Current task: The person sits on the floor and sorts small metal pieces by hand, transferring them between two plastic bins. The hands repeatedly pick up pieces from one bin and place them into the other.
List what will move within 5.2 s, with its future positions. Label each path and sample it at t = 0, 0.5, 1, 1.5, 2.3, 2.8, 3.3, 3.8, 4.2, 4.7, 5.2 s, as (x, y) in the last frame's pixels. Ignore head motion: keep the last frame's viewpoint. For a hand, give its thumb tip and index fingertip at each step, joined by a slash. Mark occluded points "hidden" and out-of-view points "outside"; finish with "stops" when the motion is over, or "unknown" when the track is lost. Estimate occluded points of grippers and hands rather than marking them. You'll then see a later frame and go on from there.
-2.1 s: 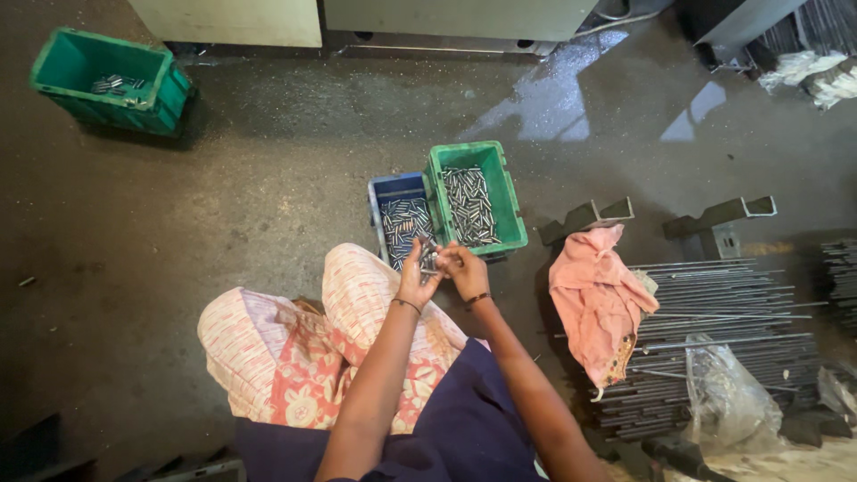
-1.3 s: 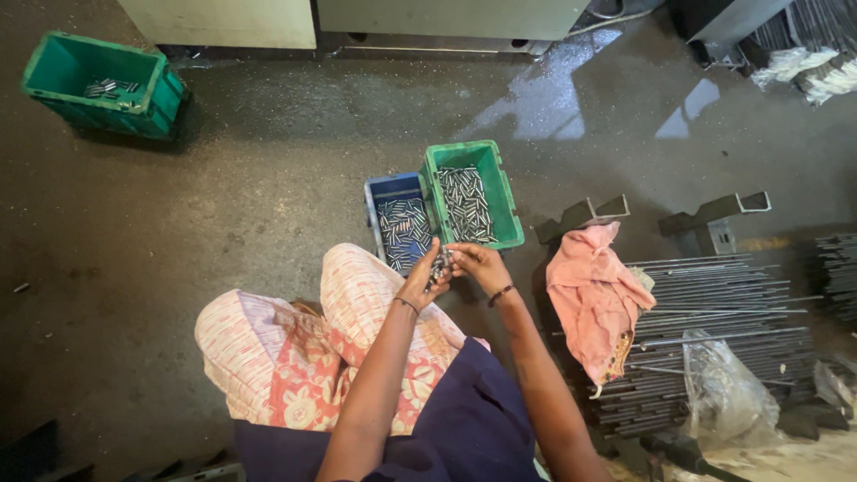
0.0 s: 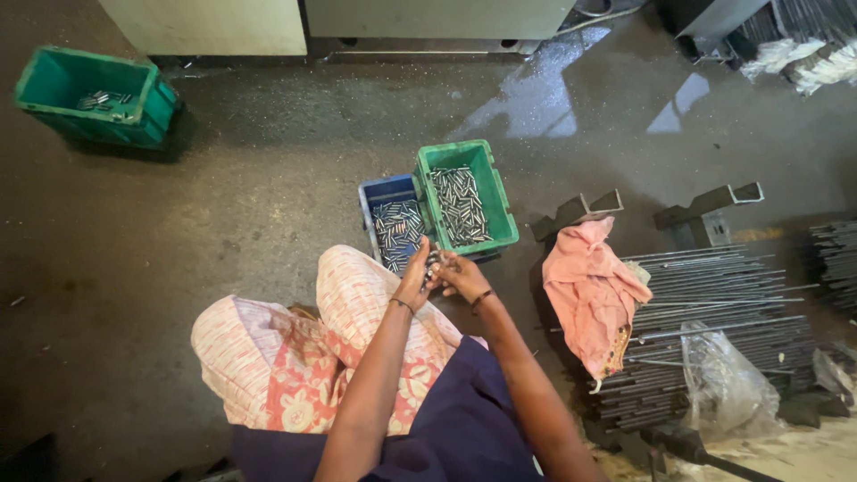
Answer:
left hand: (423, 228)/(455, 248) (428, 229)/(452, 252) (437, 234)/(453, 252) (410, 228)/(428, 241) (425, 228)/(456, 244) (431, 231)/(452, 249) (435, 233)/(454, 249) (414, 225)/(431, 238) (412, 224)/(435, 245) (425, 228)/(446, 247) (426, 232)/(439, 244)
right hand: (430, 262)/(428, 263) (459, 241)/(443, 243) (444, 249)/(437, 248) (454, 247)/(448, 251) (456, 243)/(441, 247) (444, 246)/(438, 245) (440, 247)/(435, 254) (430, 266)/(431, 258) (424, 273)/(419, 269) (437, 251)/(430, 250) (427, 257)/(425, 253)

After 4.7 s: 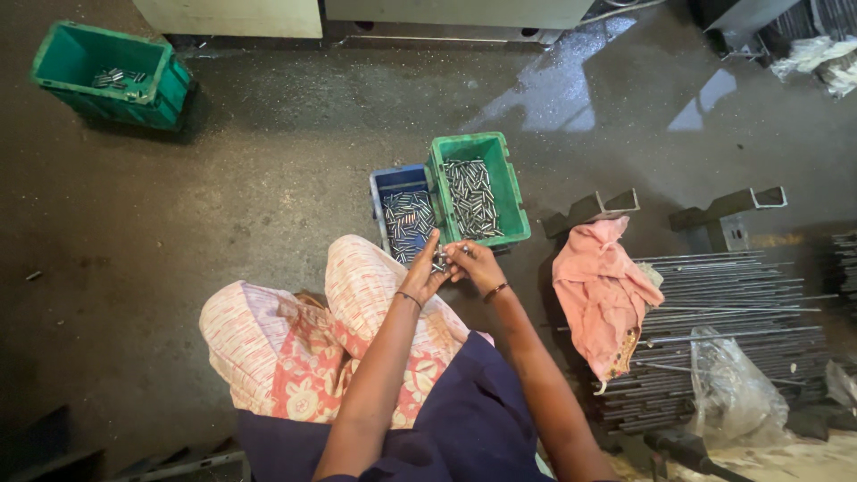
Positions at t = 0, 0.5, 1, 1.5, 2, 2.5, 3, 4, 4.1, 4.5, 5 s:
handful of small metal pins: (439, 260) (436, 260) (416, 255) (423, 254) (431, 259) stops
left hand: (437, 221)/(457, 241) (437, 225)/(450, 238) (394, 218)/(415, 227) (411, 214)/(442, 227) (424, 215)/(441, 233) (428, 219)/(447, 235) (409, 211)/(439, 226) (432, 221)/(451, 237) (425, 218)/(445, 235) stops
right hand: (447, 245)/(441, 244) (437, 250)/(435, 246) (438, 208)/(443, 185) (425, 259)/(427, 244) (434, 247)/(427, 237) (432, 246)/(428, 238) (424, 271)/(430, 257) (434, 244)/(427, 243) (441, 240)/(429, 243) (424, 265)/(431, 255) (441, 251)/(433, 245)

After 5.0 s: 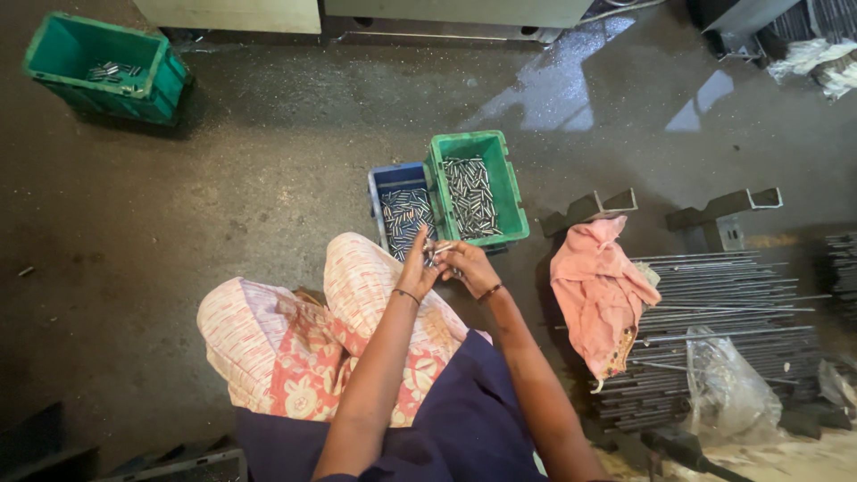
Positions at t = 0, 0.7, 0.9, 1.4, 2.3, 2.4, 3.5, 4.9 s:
right hand: (440, 250)/(432, 243) (449, 243)/(444, 237) (432, 253)/(437, 243) (440, 243)/(429, 242) (458, 230)/(444, 246) (439, 246)/(436, 249) (435, 247)/(430, 241) (434, 240)/(432, 240)

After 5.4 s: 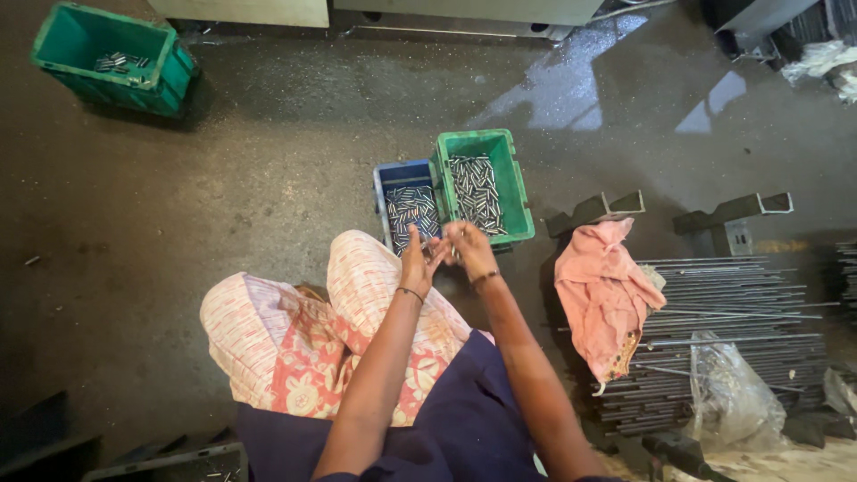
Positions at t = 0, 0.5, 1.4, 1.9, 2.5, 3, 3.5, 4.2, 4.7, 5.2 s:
handful of small metal pins: (427, 248) (433, 250) (438, 246) (425, 237) (436, 237) (437, 239) (443, 239) (444, 235) (437, 230) (436, 231)
handful of small metal pins: hidden hidden hidden hidden hidden hidden hidden (484, 191) (493, 189) (466, 219)
left hand: (411, 211)/(439, 226) (421, 216)/(447, 218) (428, 209)/(449, 233) (408, 208)/(423, 223) (421, 210)/(435, 226) (420, 217)/(436, 234) (426, 216)/(440, 231) (429, 209)/(443, 227) (421, 202)/(435, 220) (419, 207)/(436, 203)
right hand: (444, 221)/(439, 220) (429, 255)/(426, 237) (442, 241)/(437, 235) (445, 214)/(442, 202) (442, 180)/(451, 153) (445, 190)/(454, 170) (455, 223)/(454, 199) (474, 176)/(481, 167) (507, 159)/(496, 158) (480, 195)/(466, 197)

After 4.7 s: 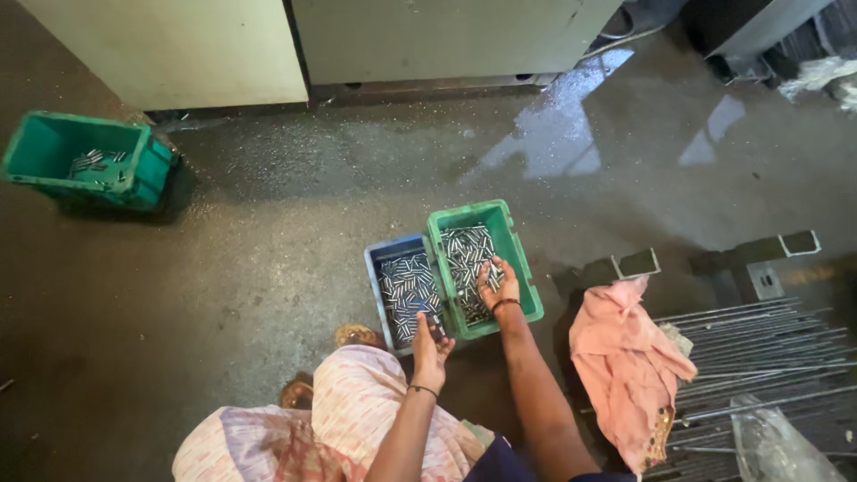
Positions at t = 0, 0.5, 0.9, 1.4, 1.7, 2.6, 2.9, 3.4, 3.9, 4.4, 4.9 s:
handful of small metal pins: (435, 328) (434, 333) (428, 352) (440, 369) (443, 371) (427, 366) (429, 366) (436, 363) (445, 364) (432, 368) (433, 363)
handful of small metal pins: (493, 276) (466, 323) (435, 351) hidden hidden hidden hidden hidden hidden hidden hidden
left hand: (415, 300)/(433, 316) (413, 308)/(432, 302) (407, 314)/(425, 316) (428, 322)/(451, 340) (432, 322)/(458, 344) (399, 319)/(426, 336) (402, 319)/(428, 336) (424, 320)/(445, 342) (435, 321)/(450, 345) (414, 321)/(436, 337) (421, 319)/(453, 337)
right hand: (505, 242)/(493, 242) (480, 295)/(464, 298) (442, 326)/(424, 327) (449, 357)/(449, 342) (453, 361)/(446, 342) (432, 371)/(439, 360) (433, 365)/(443, 358) (439, 359)/(438, 344) (446, 356)/(443, 342) (434, 357)/(435, 349) (437, 352)/(440, 339)

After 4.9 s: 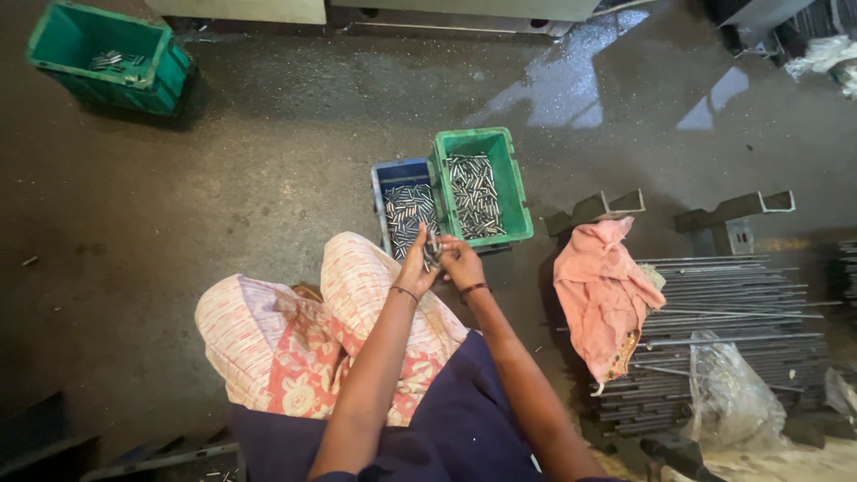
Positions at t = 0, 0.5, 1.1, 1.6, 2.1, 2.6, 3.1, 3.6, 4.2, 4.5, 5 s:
left hand: (423, 211)/(450, 230) (431, 214)/(449, 232) (420, 208)/(455, 230) (429, 214)/(449, 235) (431, 215)/(452, 236) (428, 216)/(459, 228) (430, 212)/(458, 229) (429, 213)/(449, 234) (428, 213)/(462, 229) (431, 214)/(468, 230) (432, 215)/(449, 235)
right hand: (434, 245)/(438, 237) (441, 241)/(436, 238) (433, 248)/(443, 242) (441, 235)/(434, 235) (436, 242)/(433, 235) (437, 253)/(438, 241) (438, 266)/(441, 259) (440, 243)/(438, 235) (448, 236)/(443, 237) (443, 258)/(444, 251) (438, 249)/(436, 240)

